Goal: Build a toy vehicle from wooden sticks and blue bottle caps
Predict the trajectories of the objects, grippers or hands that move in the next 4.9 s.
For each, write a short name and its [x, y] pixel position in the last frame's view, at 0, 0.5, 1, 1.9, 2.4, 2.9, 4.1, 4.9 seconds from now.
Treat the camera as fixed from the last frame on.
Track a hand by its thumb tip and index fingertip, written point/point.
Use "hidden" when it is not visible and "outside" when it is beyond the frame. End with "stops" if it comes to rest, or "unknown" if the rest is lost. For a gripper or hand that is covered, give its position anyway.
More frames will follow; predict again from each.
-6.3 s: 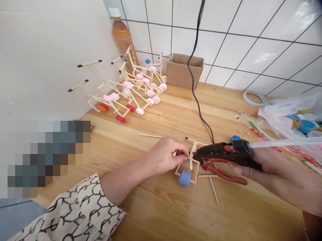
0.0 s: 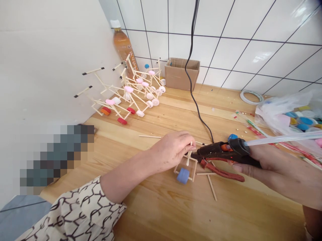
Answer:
black hot glue gun: hidden [228, 151] [227, 152] [225, 152] [226, 149] [222, 143] [204, 124] [219, 148]

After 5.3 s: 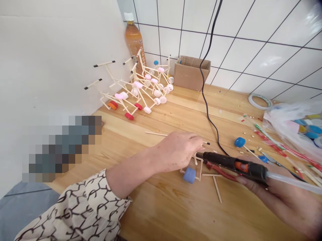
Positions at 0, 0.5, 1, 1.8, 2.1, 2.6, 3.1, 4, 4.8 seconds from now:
black hot glue gun: [237, 165] [229, 173] [228, 176] [244, 151] [240, 115] [220, 104] [228, 106] [228, 110] [228, 110]
left hand: [202, 149]/[197, 152] [201, 148]/[198, 153] [203, 148]/[198, 152] [202, 148]/[198, 153] [200, 148]/[198, 153] [200, 148]/[199, 154] [201, 148]/[198, 154] [199, 149]/[208, 144] [188, 149]/[197, 147]
right hand: [242, 178]/[228, 164] [239, 179]/[224, 169] [240, 182]/[225, 169] [243, 165]/[238, 162] [238, 124]/[242, 129] [224, 111]/[222, 112] [228, 108]/[228, 106] [200, 150]/[199, 149] [199, 150]/[197, 154]

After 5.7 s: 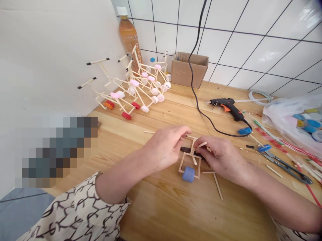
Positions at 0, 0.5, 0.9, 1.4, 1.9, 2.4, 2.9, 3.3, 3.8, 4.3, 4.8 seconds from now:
left hand: [181, 140]/[191, 136] [182, 141]/[189, 142] [192, 144]/[199, 139] [202, 149]/[204, 151] [202, 148]/[203, 153] [200, 150]/[202, 154] [198, 152]/[201, 157] [197, 150]/[202, 156] [198, 150]/[202, 156] [198, 150]/[202, 154] [198, 151]/[200, 157]
right hand: [198, 146]/[195, 151] [199, 148]/[196, 154] [197, 147]/[196, 154] [201, 145]/[196, 151] [203, 150]/[198, 152] [206, 153]/[194, 153] [207, 153]/[196, 155] [204, 151]/[196, 155] stops

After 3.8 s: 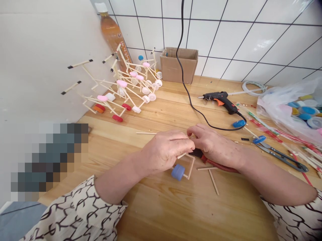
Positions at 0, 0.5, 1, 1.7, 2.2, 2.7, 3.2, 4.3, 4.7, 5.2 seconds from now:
left hand: [189, 148]/[194, 154] [189, 148]/[193, 152] [189, 149]/[192, 155] [190, 149]/[193, 154] [191, 150]/[194, 152] [189, 150]/[196, 149] [186, 148]/[196, 149] [180, 154]/[181, 155] [179, 156]/[181, 159] [180, 156]/[184, 154]
right hand: [197, 149]/[190, 153] [197, 149]/[189, 151] [197, 148]/[191, 151] [198, 145]/[192, 149] [195, 144]/[191, 149] [196, 144]/[191, 149] [200, 153]/[194, 157] [192, 185]/[192, 190] [197, 184]/[194, 189] [196, 147]/[194, 149]

